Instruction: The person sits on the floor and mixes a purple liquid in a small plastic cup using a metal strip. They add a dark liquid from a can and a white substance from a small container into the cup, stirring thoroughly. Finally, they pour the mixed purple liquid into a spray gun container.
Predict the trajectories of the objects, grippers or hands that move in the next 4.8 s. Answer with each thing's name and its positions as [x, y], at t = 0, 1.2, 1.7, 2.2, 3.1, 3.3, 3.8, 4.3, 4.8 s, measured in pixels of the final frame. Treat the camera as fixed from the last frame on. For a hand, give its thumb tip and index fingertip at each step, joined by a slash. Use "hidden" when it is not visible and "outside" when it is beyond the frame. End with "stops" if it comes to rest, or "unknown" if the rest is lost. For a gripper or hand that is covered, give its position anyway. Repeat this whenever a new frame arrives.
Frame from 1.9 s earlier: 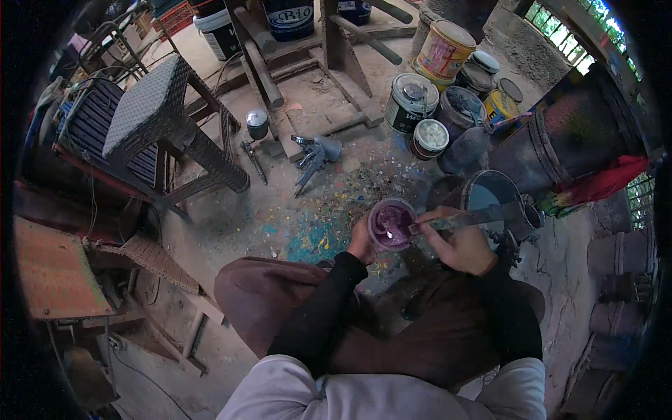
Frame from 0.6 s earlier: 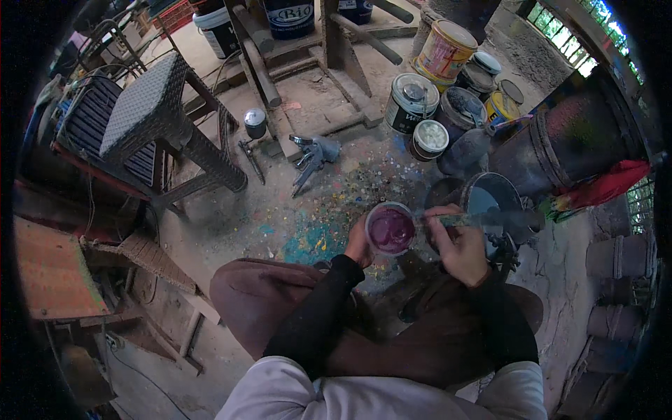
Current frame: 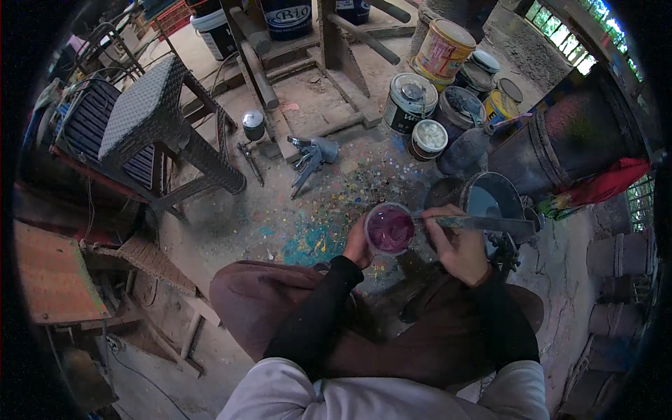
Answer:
paint-stained metal stirring strip: [452, 222] [447, 225] [444, 230] [449, 227] [433, 247] [435, 242] [443, 229] [445, 252] [442, 230]
left hand: [369, 215]/[387, 212] [365, 214]/[382, 211] [367, 213]/[383, 211] [369, 214]/[386, 212] [368, 214]/[385, 212] [368, 213]/[385, 211] [361, 212]/[378, 209] [357, 211]/[371, 210] [357, 209]/[371, 211]
right hand: [431, 229]/[426, 223] [429, 230]/[424, 225] [427, 232]/[422, 226] [427, 233]/[422, 225] [415, 251]/[411, 240] [420, 247]/[413, 238] [426, 232]/[422, 225] [439, 255]/[423, 246] [430, 233]/[424, 225]

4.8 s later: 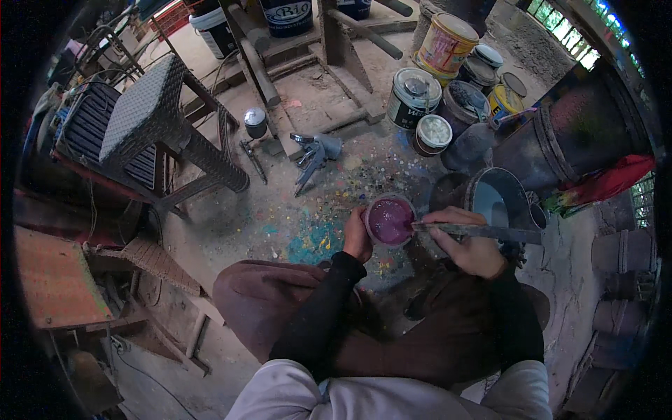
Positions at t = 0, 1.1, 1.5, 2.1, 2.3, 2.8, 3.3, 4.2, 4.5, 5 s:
paint-stained metal stirring strip: [449, 228] [451, 219] [442, 241] [445, 245] [447, 244] [458, 219] [452, 223] [452, 216] [449, 221] [444, 223]
right hand: [437, 231]/[431, 223] [432, 222]/[433, 219] [435, 243]/[424, 237] [438, 249]/[422, 242] [435, 246]/[425, 240] [443, 221]/[441, 211] [436, 220]/[433, 216] stops

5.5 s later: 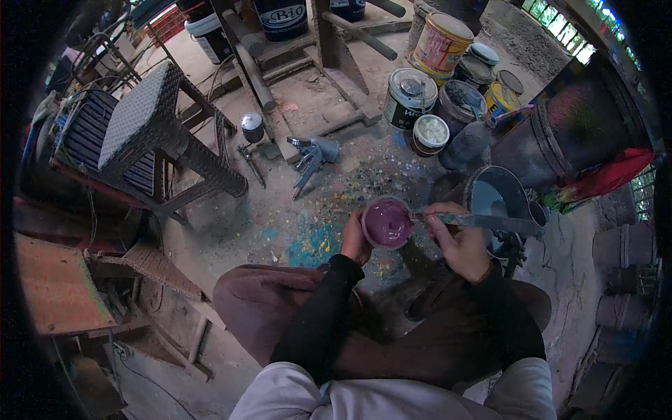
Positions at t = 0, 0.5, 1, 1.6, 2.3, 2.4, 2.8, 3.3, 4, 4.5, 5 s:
clear plastic cup of purple paint: [386, 223] [386, 224] [387, 224] [388, 225] [389, 227] [386, 226] [390, 227] [389, 226] [406, 211] [407, 212] [410, 191]
paint-stained metal stirring strip: [449, 218] [445, 222] [444, 224] [445, 221] [437, 236] [433, 246] [443, 232] [463, 208] [464, 216] [466, 206] [468, 166]
left hand: [361, 208]/[378, 207] [361, 209]/[377, 207] [361, 209]/[377, 208] [363, 209]/[379, 208] [364, 209]/[382, 209] [364, 210]/[381, 209] [364, 211]/[381, 209] [364, 210]/[382, 208] [374, 203]/[394, 207] [376, 202]/[400, 210] [378, 193]/[402, 196]
right hand: [431, 224]/[427, 218] [431, 225]/[426, 221] [430, 224]/[427, 218] [431, 225]/[428, 218] [422, 237]/[418, 228] [419, 245]/[413, 236] [430, 231]/[425, 223] [477, 205]/[468, 199] [448, 221]/[443, 216] [452, 210]/[446, 203] [453, 192]/[448, 185]

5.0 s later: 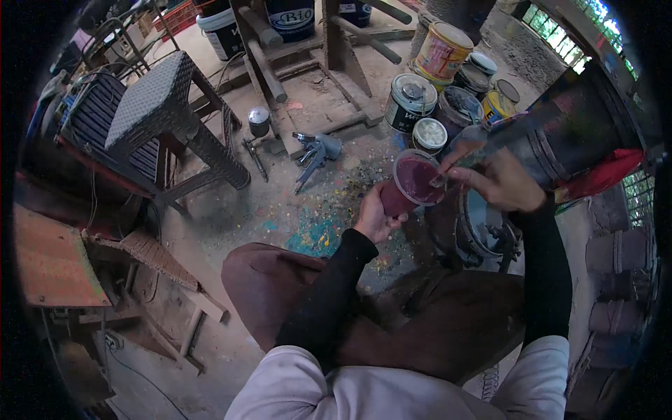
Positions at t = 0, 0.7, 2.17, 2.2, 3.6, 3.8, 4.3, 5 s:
clear plastic cup of purple paint: [412, 184] [400, 169] [391, 170] [391, 170] [442, 154] [448, 149] [453, 153] [455, 166]
paint-stained metal stirring strip: [467, 152] [500, 123] [485, 97] [482, 101] [525, 112] [528, 101] [524, 114] [524, 113]
left hand: [382, 184]/[404, 188] [393, 172]/[415, 180] [394, 168]/[416, 185] [393, 168]/[416, 185] [393, 163]/[416, 152] [396, 164]/[416, 148] [396, 170]/[413, 152] [402, 184]/[413, 158]
right hand: [454, 175]/[449, 169] [492, 141]/[501, 136] [479, 129]/[489, 128] [476, 133]/[487, 128] [522, 100]/[517, 104] [546, 83]/[533, 84] [547, 87]/[531, 87] [554, 84]/[537, 89]

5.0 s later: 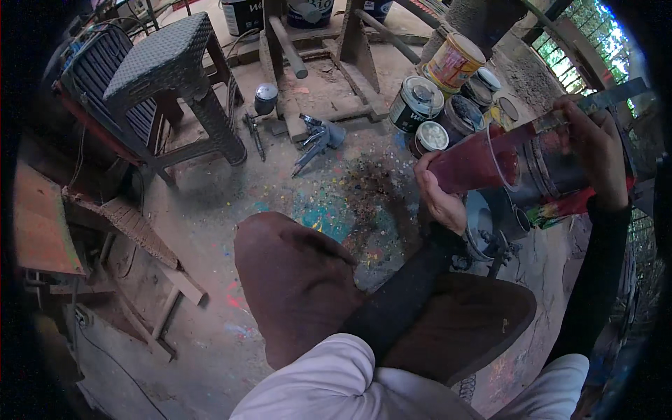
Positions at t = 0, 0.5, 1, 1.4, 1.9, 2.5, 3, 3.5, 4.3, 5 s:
clear plastic cup of purple paint: [472, 163] [469, 166] [468, 160] [469, 153] [470, 150] [462, 156] [450, 166] [442, 179] [434, 181] [442, 191]
paint-stained metal stirring strip: [544, 123] [544, 132] [548, 122] [559, 122] [569, 120] [551, 128] [532, 152] [530, 172] [521, 171] [508, 151]
left hand: [421, 173]/[432, 151] [417, 178]/[430, 155] [416, 167]/[436, 154] [424, 159]/[445, 153] [431, 150]/[453, 156] [434, 157]/[456, 161] [425, 164]/[446, 170] [416, 170]/[439, 176] [414, 176]/[435, 180] [433, 179]/[451, 188]
right hand: [572, 103]/[557, 105] [570, 111]/[555, 114] [569, 109]/[554, 113] [581, 111]/[563, 112] [592, 111]/[573, 109] [554, 130]/[545, 126] [531, 148]/[521, 152] [528, 166]/[517, 165] [506, 180]/[503, 178] [493, 166]/[487, 160]

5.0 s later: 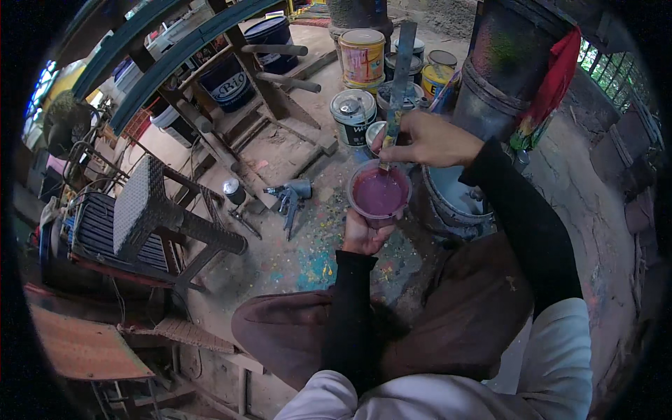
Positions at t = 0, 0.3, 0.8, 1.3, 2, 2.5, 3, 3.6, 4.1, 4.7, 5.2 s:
clear plastic cup of purple paint: [379, 194] [381, 201] [372, 187] [353, 170] [360, 160] [359, 163] [360, 171] [357, 176] [379, 187] [388, 193] [386, 195]
paint-stained metal stirring strip: [393, 126] [395, 131] [400, 119] [386, 86] [375, 77] [378, 89] [390, 98] [380, 113] [431, 118] [461, 103] [469, 84]
left hand: [363, 190]/[387, 186] [368, 197]/[390, 194] [353, 195]/[376, 181] [342, 180]/[368, 171] [352, 170]/[383, 163] [352, 171]/[380, 170] [353, 171]/[383, 175] [351, 177]/[380, 179] [360, 190]/[390, 190] [359, 197]/[387, 194] [360, 202]/[385, 197]
right hand: [382, 153]/[382, 148] [389, 169]/[387, 164] [388, 154]/[390, 152] [367, 116]/[388, 108] [373, 65]/[372, 57] [373, 117]/[383, 109] [380, 125]/[387, 121] [374, 146]/[380, 138] [411, 131]/[418, 139] [483, 61]/[473, 74] [497, 43]/[486, 53]

